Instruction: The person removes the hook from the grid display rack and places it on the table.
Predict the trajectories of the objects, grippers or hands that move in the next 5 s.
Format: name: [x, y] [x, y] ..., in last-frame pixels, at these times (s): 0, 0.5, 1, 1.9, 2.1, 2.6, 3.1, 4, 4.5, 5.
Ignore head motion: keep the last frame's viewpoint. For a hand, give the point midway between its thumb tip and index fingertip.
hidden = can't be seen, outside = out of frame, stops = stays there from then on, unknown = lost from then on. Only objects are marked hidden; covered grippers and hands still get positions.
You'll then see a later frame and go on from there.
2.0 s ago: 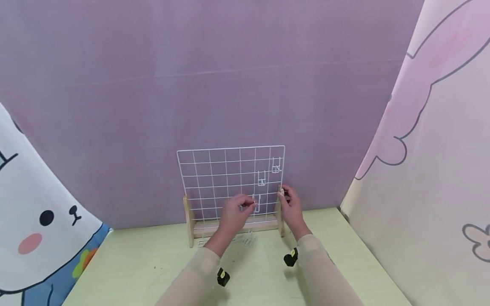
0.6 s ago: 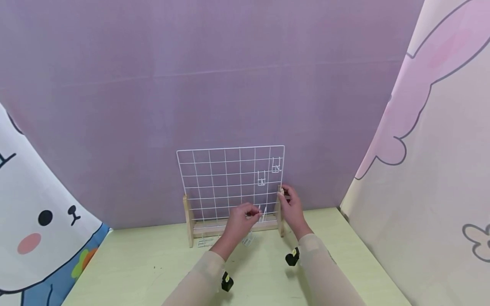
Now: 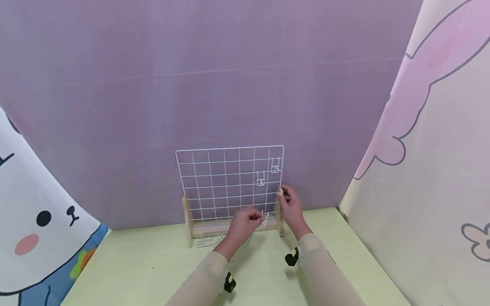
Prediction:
white wire hook: [265, 219] [266, 223] [266, 226] [264, 233] [264, 235] [264, 237] stops
left hand: [262, 219] [263, 222] [264, 225] [262, 230] [263, 231] [263, 233] [263, 234] [262, 233] [262, 222] [261, 204]

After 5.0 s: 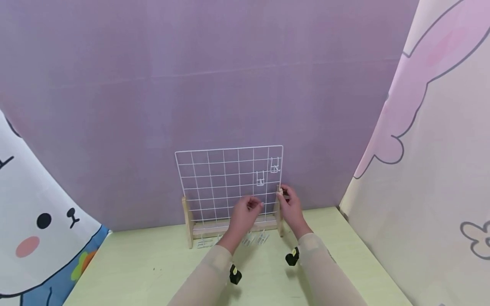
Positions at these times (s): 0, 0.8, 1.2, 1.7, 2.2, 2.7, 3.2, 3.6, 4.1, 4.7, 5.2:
left hand: [261, 204] [260, 188] [261, 185] [262, 185] [263, 185] [262, 185] [261, 183] [259, 180] [260, 181] [261, 186] [263, 189]

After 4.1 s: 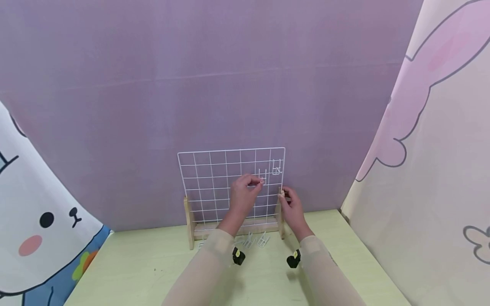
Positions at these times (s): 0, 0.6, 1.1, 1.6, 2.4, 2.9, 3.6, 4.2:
white wire hook: [263, 177] [264, 181] [266, 186] [268, 189] [269, 197] [269, 202] [271, 208] [273, 215]
left hand: [261, 183] [263, 187] [265, 191] [266, 194] [267, 202] [269, 206] [271, 212] [273, 217]

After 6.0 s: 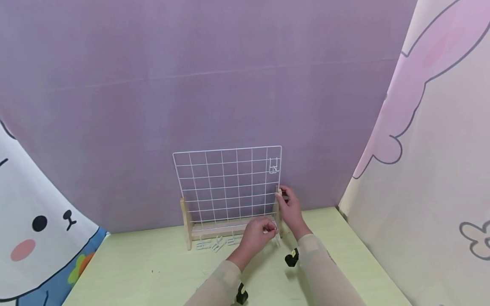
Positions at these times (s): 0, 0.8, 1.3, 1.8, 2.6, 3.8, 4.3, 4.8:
left hand: [276, 232] [277, 235] [276, 237] [277, 238] [275, 238] [273, 233] [268, 219] [269, 199]

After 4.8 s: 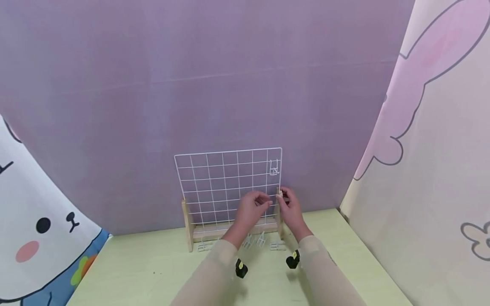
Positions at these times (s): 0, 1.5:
left hand: [269, 201] [279, 173]

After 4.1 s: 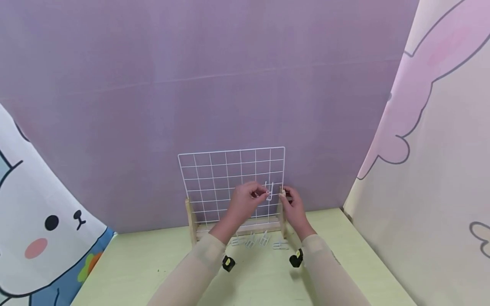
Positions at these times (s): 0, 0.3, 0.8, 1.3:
white wire hook: [269, 191] [268, 201] [265, 217] [264, 225]
left hand: [268, 194] [266, 204] [262, 220] [261, 227]

